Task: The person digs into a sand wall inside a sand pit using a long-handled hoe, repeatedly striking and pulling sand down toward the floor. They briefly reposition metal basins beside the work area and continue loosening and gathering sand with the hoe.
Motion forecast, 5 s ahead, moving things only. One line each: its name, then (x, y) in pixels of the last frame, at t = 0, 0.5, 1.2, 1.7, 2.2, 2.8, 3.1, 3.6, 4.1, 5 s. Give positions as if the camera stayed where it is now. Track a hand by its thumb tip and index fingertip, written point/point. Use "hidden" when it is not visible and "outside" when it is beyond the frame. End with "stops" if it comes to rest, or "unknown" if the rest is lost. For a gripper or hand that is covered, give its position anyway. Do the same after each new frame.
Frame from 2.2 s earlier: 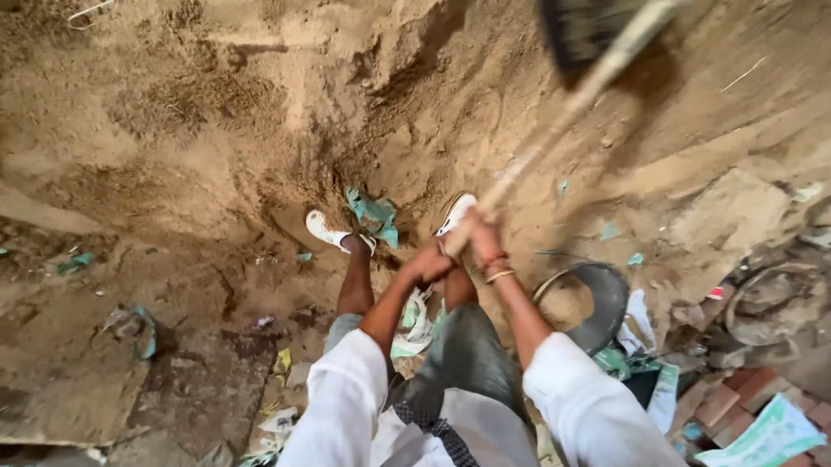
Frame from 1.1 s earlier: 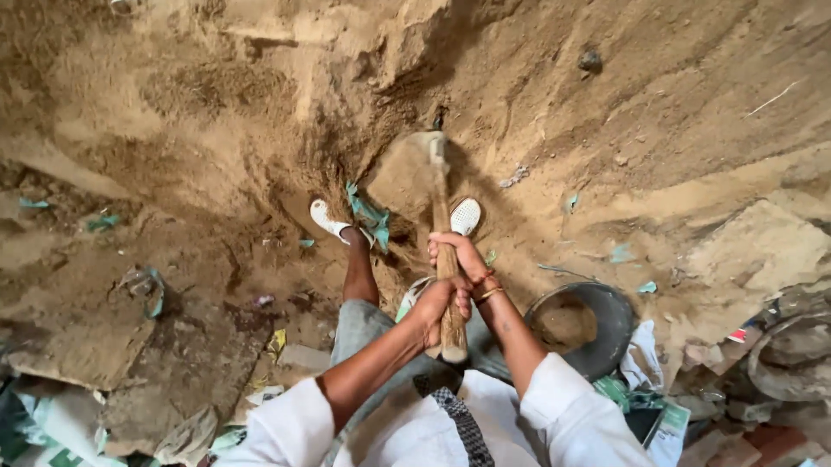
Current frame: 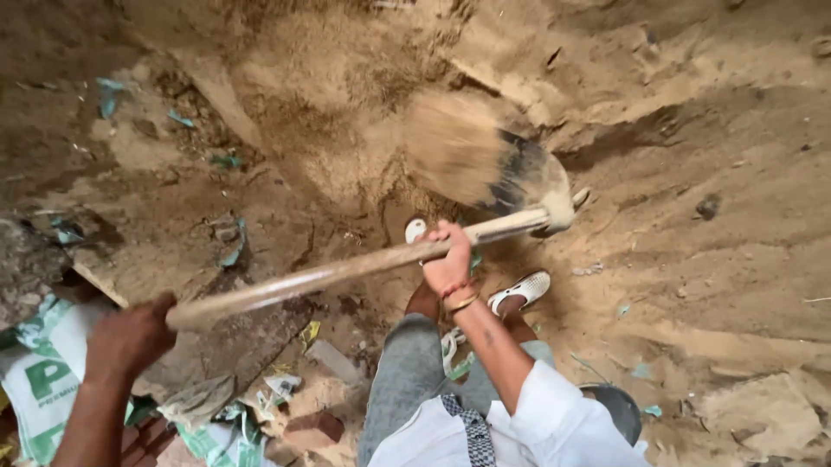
long wooden-handled hoe: (415, 254) (548, 342) (694, 399) (794, 379) (805, 221) outside outside outside (558, 198) outside
left hand: (171, 329)/(178, 301) (360, 378)/(367, 359) (601, 340)/(607, 328) (702, 321)/(707, 311) (715, 279)/(689, 266) outside outside (767, 318)/(766, 296) (200, 348)/(195, 345) outside
right hand: (447, 222)/(448, 230) (585, 317)/(587, 328) (701, 378)/(698, 387) (788, 371)/(819, 370) (757, 208)/(744, 213) outside outside outside (688, 132)/(688, 139) outside

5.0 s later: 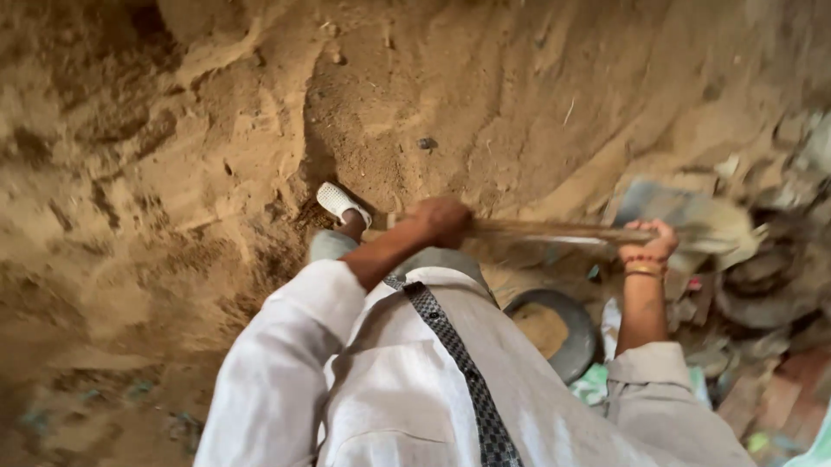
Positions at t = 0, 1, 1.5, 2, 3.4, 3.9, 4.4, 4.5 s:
long wooden-handled hoe: (578, 233) (422, 150) (448, 125) (439, 186) (146, 279) (130, 230) (127, 250) (123, 255)
left hand: (453, 233)/(454, 234) (412, 186)/(408, 193) (451, 168)/(450, 176) (321, 273)/(325, 258) (152, 340)/(151, 338) (135, 274)/(140, 276) (84, 257)/(92, 258) (94, 270)/(100, 276)
right hand: (652, 215)/(651, 227) (405, 149)/(402, 159) (464, 124)/(463, 131) (497, 127)/(501, 141) (263, 212)/(265, 210) (233, 229)/(236, 231) (178, 221)/(189, 238) (182, 211)/(195, 232)

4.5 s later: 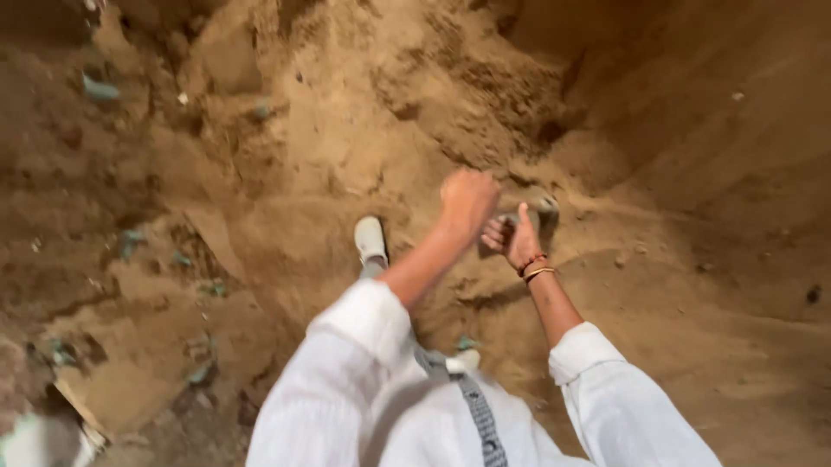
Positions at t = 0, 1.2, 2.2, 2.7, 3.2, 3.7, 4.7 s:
long wooden-handled hoe: (509, 210) (506, 308) (474, 360) (502, 391) (548, 434) outside (546, 466)
left hand: (479, 195)/(474, 200) (455, 424)/(445, 402) (489, 420)/(484, 423) (505, 443)/(506, 443) (530, 429)/(541, 439) outside outside
right hand: (520, 202)/(497, 216) (512, 273)/(511, 276) (562, 456)/(556, 443) outside outside outside outside

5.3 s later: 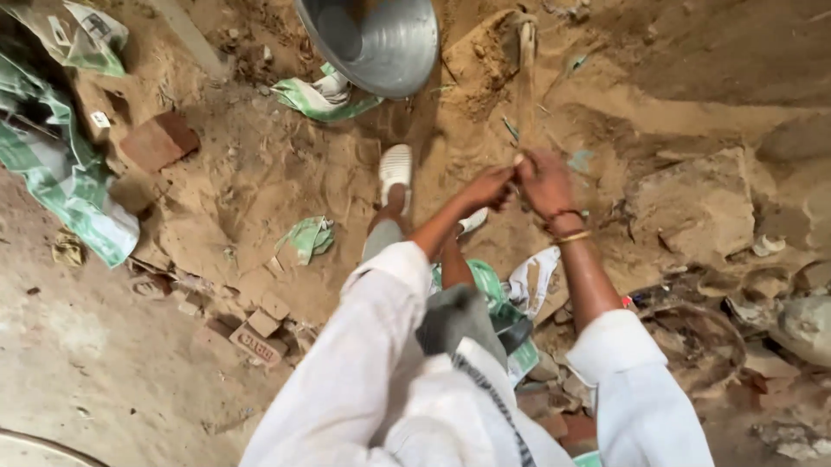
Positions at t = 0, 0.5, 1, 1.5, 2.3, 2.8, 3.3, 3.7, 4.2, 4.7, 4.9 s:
long wooden-handled hoe: (526, 97) (545, 77) (545, 118) (563, 156) (535, 183) (513, 175) (525, 168) (507, 143) (475, 135) (484, 110) (467, 108)
grey metal basin: (367, 29) (379, 26) (368, 99) (473, 211) (486, 202) stops
grey metal basin: (513, 337) (513, 337) (513, 337) (513, 337) (458, 356) (515, 387) (517, 329) stops
left hand: (512, 168)/(512, 187) (371, 64)/(352, 63) (345, 129)/(340, 138) (427, 194)/(421, 192) (503, 198)/(495, 184) (480, 191)/(474, 177) (497, 207)/(491, 190) (490, 216)/(494, 190) (461, 201)/(452, 198) (453, 175)/(443, 170) (456, 142)/(452, 149)
right hand: (528, 165)/(535, 150) (528, 166)/(536, 162) (501, 180)/(505, 182) (503, 183)/(508, 190) (441, 349)/(447, 350) (490, 403)/(493, 404) (432, 270)/(441, 263) (444, 256)/(437, 250) (456, 225)/(443, 222) (441, 189)/(434, 181) (438, 157)/(429, 149)

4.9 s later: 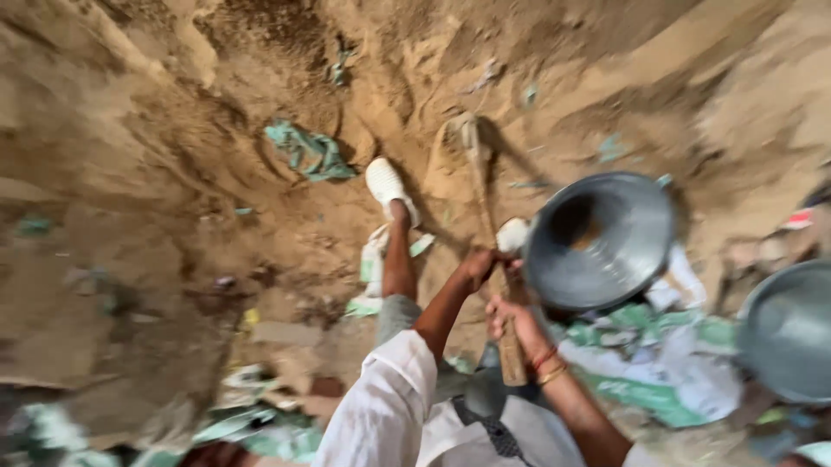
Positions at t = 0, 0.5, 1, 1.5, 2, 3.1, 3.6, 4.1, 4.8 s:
long wooden-handled hoe: (490, 233) (484, 241) (525, 326) (510, 142) (491, 74) (505, 213) (546, 353) (452, 193) (446, 154)
left hand: (513, 257)/(516, 263) (488, 221)/(494, 226) (529, 272)/(520, 283) (537, 120)/(527, 134) (504, 170)/(490, 178) (515, 205)/(517, 212) (554, 286)/(545, 298) (461, 156)/(456, 175) (492, 228)/(480, 229)
right hand: (503, 297)/(490, 297) (477, 287)/(482, 302) outside/(577, 453) (505, 321)/(516, 313) (476, 214)/(497, 190) (502, 266)/(502, 262) outside (501, 356)/(520, 333) (479, 279)/(481, 267)

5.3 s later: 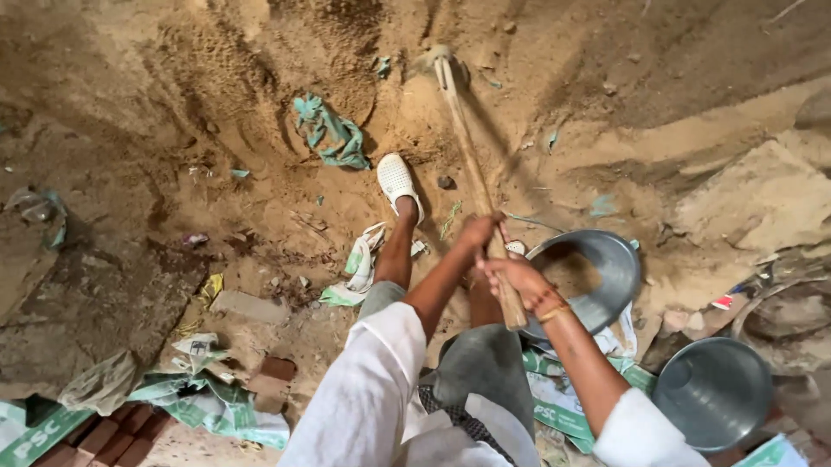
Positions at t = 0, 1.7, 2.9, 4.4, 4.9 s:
long wooden-handled hoe: (473, 169) (509, 210) (492, 353) (491, 226) (466, 295)
left hand: (501, 215)/(501, 228) (490, 283)/(473, 279) (516, 290)/(509, 299) (492, 254)/(491, 259) (492, 210)/(490, 216)
right hand: (483, 265)/(489, 256) (466, 312)/(465, 305) outside (460, 301)/(463, 315) outside/(472, 462)

